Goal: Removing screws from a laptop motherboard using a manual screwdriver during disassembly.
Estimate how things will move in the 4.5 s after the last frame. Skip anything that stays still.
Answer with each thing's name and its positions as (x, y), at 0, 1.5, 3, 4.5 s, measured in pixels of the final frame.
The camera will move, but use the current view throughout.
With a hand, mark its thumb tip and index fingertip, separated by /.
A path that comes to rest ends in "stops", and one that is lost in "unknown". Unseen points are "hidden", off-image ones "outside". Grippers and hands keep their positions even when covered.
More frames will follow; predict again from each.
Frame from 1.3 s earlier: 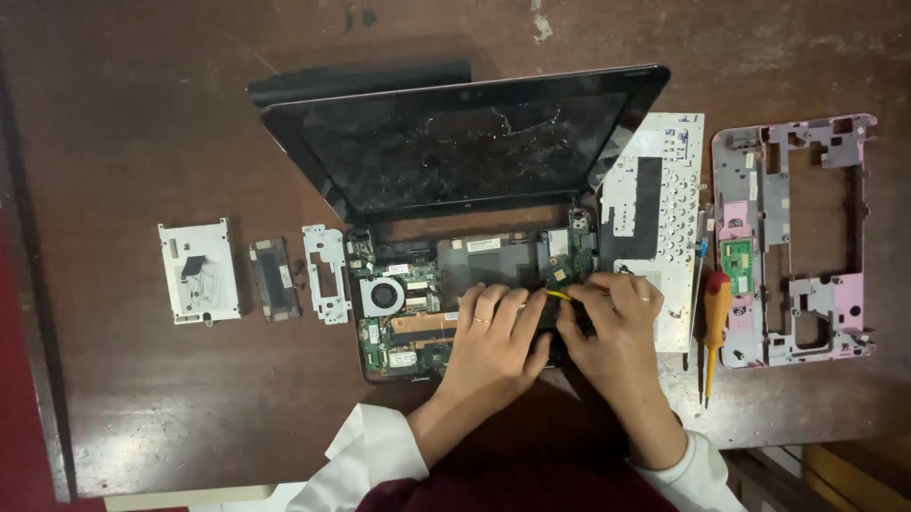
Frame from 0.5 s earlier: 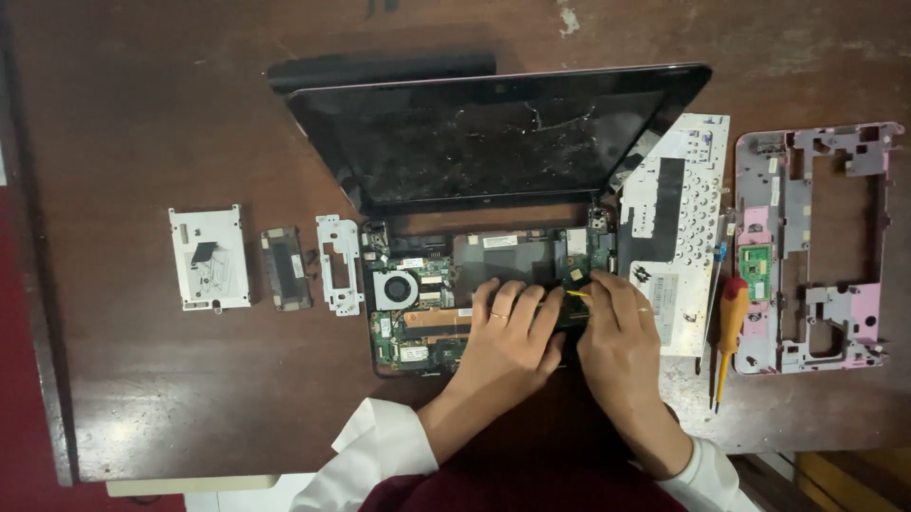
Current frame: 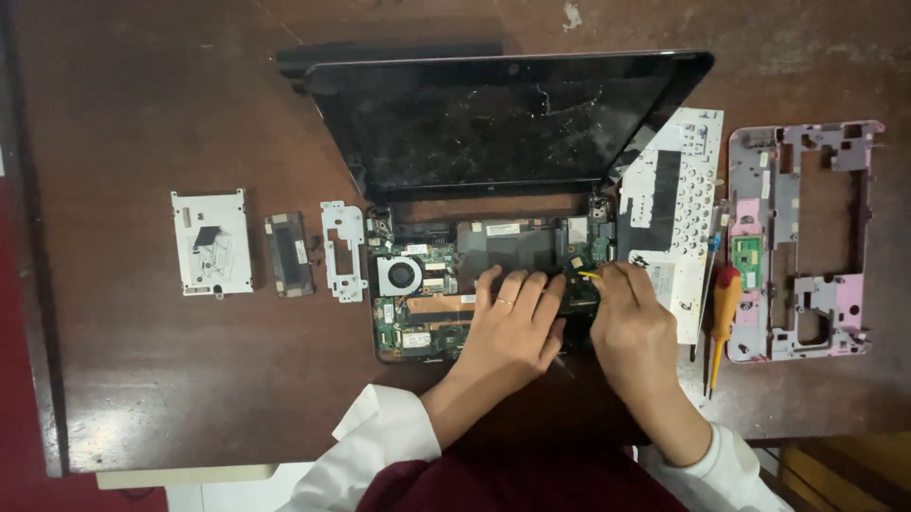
yellow coin-cell battery with wires: (589, 276) (195, 265) (202, 269) (202, 269)
orange screwdriver with red cap: (725, 316) (725, 316) (714, 312) (712, 333)
left hand: (560, 318)/(564, 279) (181, 270)/(184, 266) (389, 312)/(392, 311) (400, 322)/(399, 309)
right hand: (599, 278)/(604, 272) (458, 321)/(448, 312) (709, 307)/(735, 283) (709, 264)/(716, 264)

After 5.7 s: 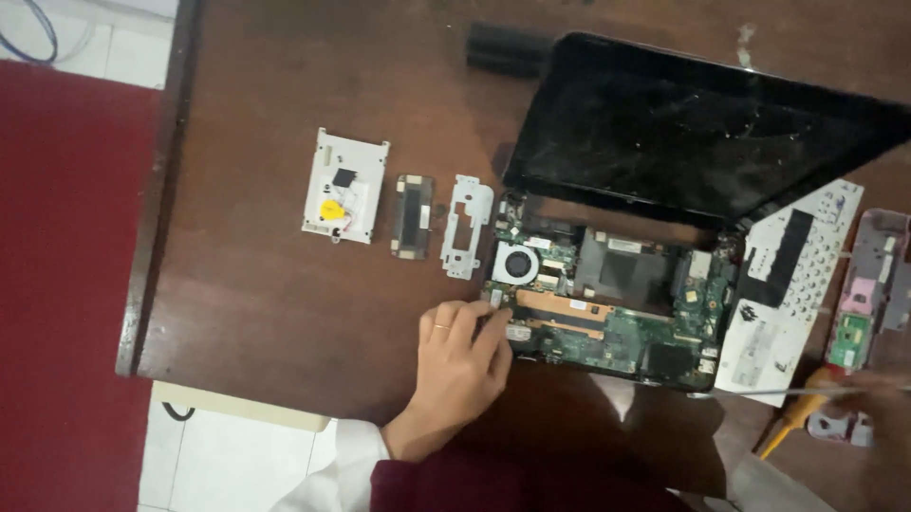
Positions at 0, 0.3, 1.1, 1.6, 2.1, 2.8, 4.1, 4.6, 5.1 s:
screwdriver with clear and blue handle: (840, 390) (687, 337) (623, 276) (648, 279) (607, 266) (611, 246) (558, 238) (555, 280) (584, 302)
left hand: (498, 328)/(508, 310) (489, 326)/(495, 302) (487, 332)/(489, 304) (490, 336)/(498, 301) (486, 331)/(494, 300) (528, 380)/(495, 313) (507, 350)/(488, 305) (478, 339)/(484, 303) (483, 339)/(487, 305)
right hand: (778, 423)/(833, 405) (663, 330)/(777, 316) (615, 273)/(693, 252) (640, 278)/(725, 258) (606, 260)/(673, 247) (612, 243)/(666, 222) (558, 239)/(586, 219) (557, 289)/(569, 279) (578, 313)/(635, 319)

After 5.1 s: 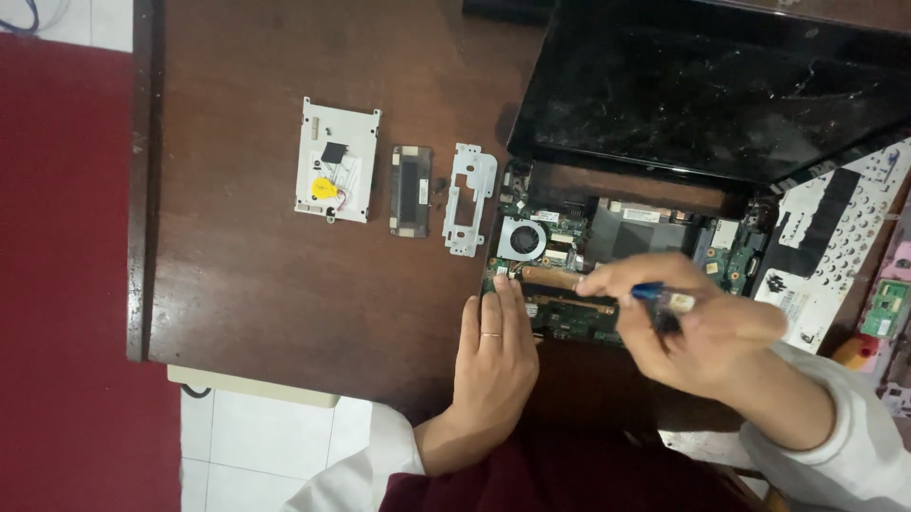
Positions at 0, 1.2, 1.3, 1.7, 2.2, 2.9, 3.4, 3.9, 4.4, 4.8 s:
screwdriver with clear and blue handle: (631, 289) (633, 244) (616, 247) (637, 303) (642, 309) (749, 352) (738, 350) (738, 346) (725, 353) (650, 339)
left hand: (511, 319)/(514, 283) (512, 317)/(515, 284) (516, 317)/(516, 283) (514, 316)/(516, 282) (513, 316)/(519, 282) (516, 298)/(508, 299) (492, 290)/(486, 291) (525, 302)/(501, 303) (528, 316)/(509, 293) (533, 312)/(509, 279)
right hand: (620, 297)/(694, 311) (631, 239)/(674, 220) (602, 248)/(589, 248) (627, 295)/(645, 318) (633, 308)/(636, 294) (738, 341)/(846, 364) (737, 344)/(813, 342) (737, 337)/(813, 343) (720, 341)/(808, 358) (647, 334)/(715, 358)

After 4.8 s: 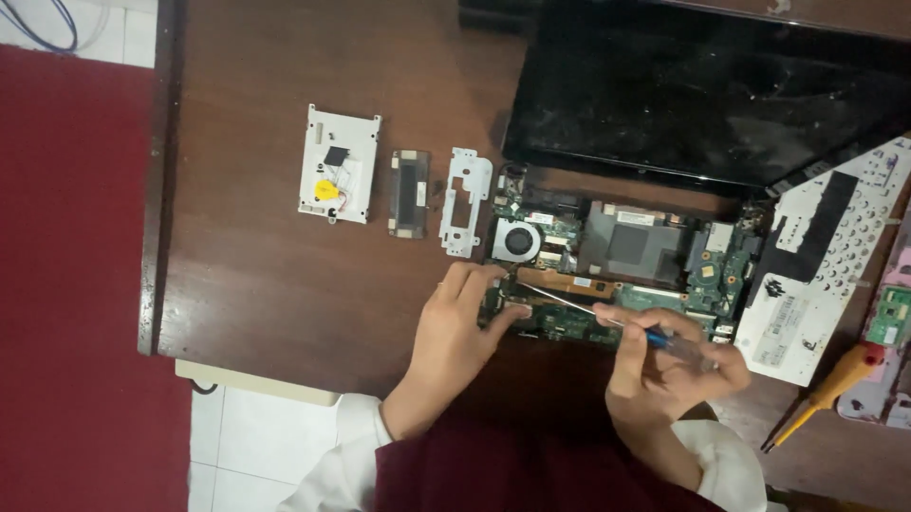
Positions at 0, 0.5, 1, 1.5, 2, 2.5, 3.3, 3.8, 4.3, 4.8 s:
screwdriver with clear and blue handle: (635, 330) (629, 306) (632, 300) (646, 320) (666, 342) (786, 384) outside (870, 301) stops
orange screwdriver with red cap: (836, 381) (836, 381) (836, 381) (836, 381) (836, 381) (836, 381) (836, 381) (836, 381) (904, 421) (707, 448)
left hand: (525, 307)/(502, 274) (522, 307)/(498, 272) (522, 294)/(502, 272) (520, 287)/(507, 280) (530, 314)/(541, 288) (550, 327)/(543, 296) (568, 347)/(535, 286) (565, 348)/(532, 288) (575, 352)/(540, 291) (583, 357)/(556, 297)
right hand: (633, 325)/(697, 347) (634, 297)/(685, 302) (632, 292)/(695, 300) (641, 320)/(711, 340) (667, 333)/(766, 374) (819, 383)/outside outside (904, 314)/outside outside (704, 505)/(720, 446)

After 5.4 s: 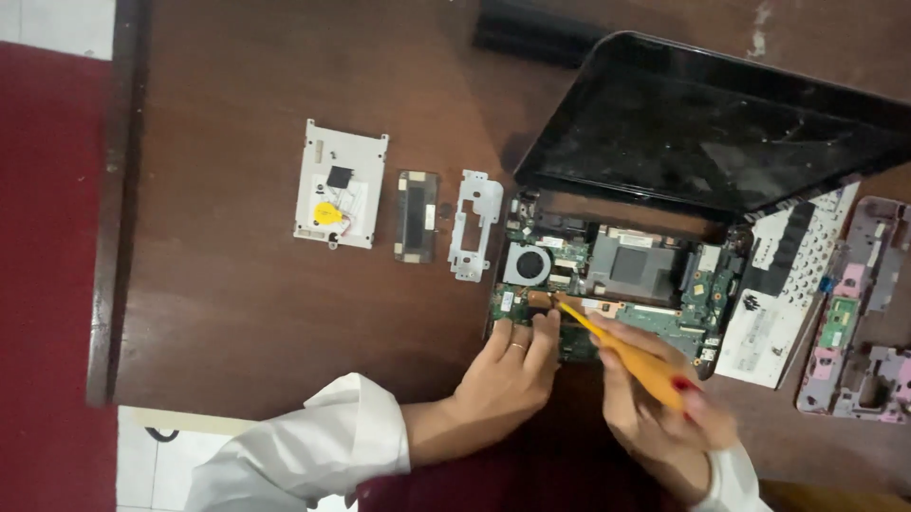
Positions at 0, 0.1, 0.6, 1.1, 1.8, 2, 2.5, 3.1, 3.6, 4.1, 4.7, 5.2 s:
orange screwdriver with red cap: (643, 364) (620, 342) (617, 334) (609, 311) (589, 303) (594, 300) (613, 328) (615, 306) (612, 305) (610, 309) (594, 316) (609, 320)
left hand: (547, 351)/(556, 313) (548, 350)/(557, 312) (548, 347)/(559, 311) (549, 349)/(558, 313) (565, 366)/(561, 307) (564, 362)/(563, 326) (613, 347)/(617, 335) (615, 321)/(600, 301) (595, 309)/(615, 272) (606, 326)/(599, 296) (601, 318)/(594, 301) (605, 327)/(604, 332)
right hand: (628, 374)/(651, 365) (626, 347)/(590, 314) (585, 325)/(646, 343) (574, 297)/(637, 291) (602, 329)/(604, 318) (628, 317)/(597, 296) (618, 373)/(604, 349) (664, 312)/(618, 295) (631, 325)/(605, 294) (639, 336)/(607, 296) (619, 347)/(602, 308) (645, 352)/(620, 316)

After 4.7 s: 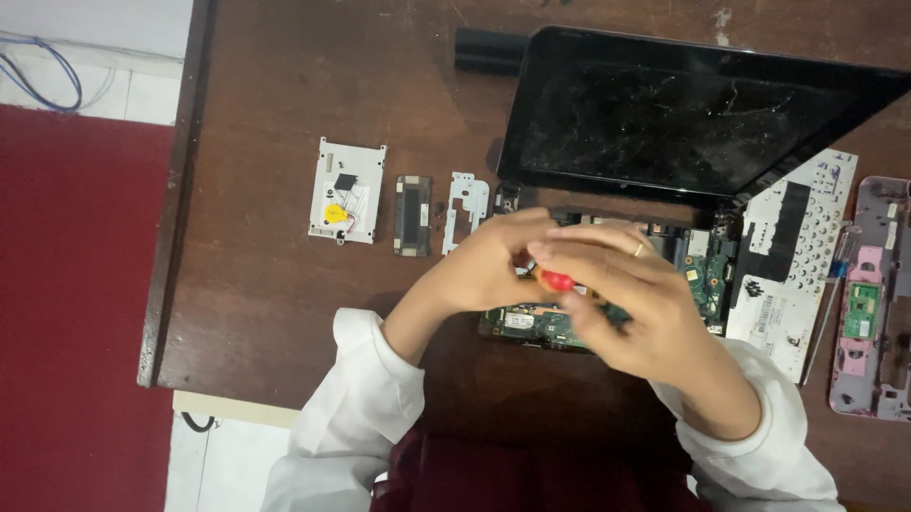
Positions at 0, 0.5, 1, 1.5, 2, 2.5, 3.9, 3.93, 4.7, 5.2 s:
orange screwdriver with red cap: (551, 279) (561, 278) (558, 285) (567, 271) (563, 275) (559, 281) (565, 264) (569, 265) (605, 252) (653, 244)
left hand: (567, 288)/(556, 270) (564, 289)/(565, 296) (568, 291)/(548, 274) (573, 296)/(583, 275) (576, 288)/(542, 268) (567, 296)/(574, 257) (547, 282)/(563, 251) (538, 274)/(558, 249) (518, 244)/(536, 239) (539, 270)/(529, 262)
right hand: (559, 291)/(540, 256) (580, 293)/(555, 261) (574, 298)/(554, 270) (591, 280)/(571, 250) (580, 293)/(552, 253) (593, 295)/(545, 269) (583, 291)/(559, 266) (586, 290)/(569, 270) (591, 262)/(600, 226) (634, 244)/(670, 212)

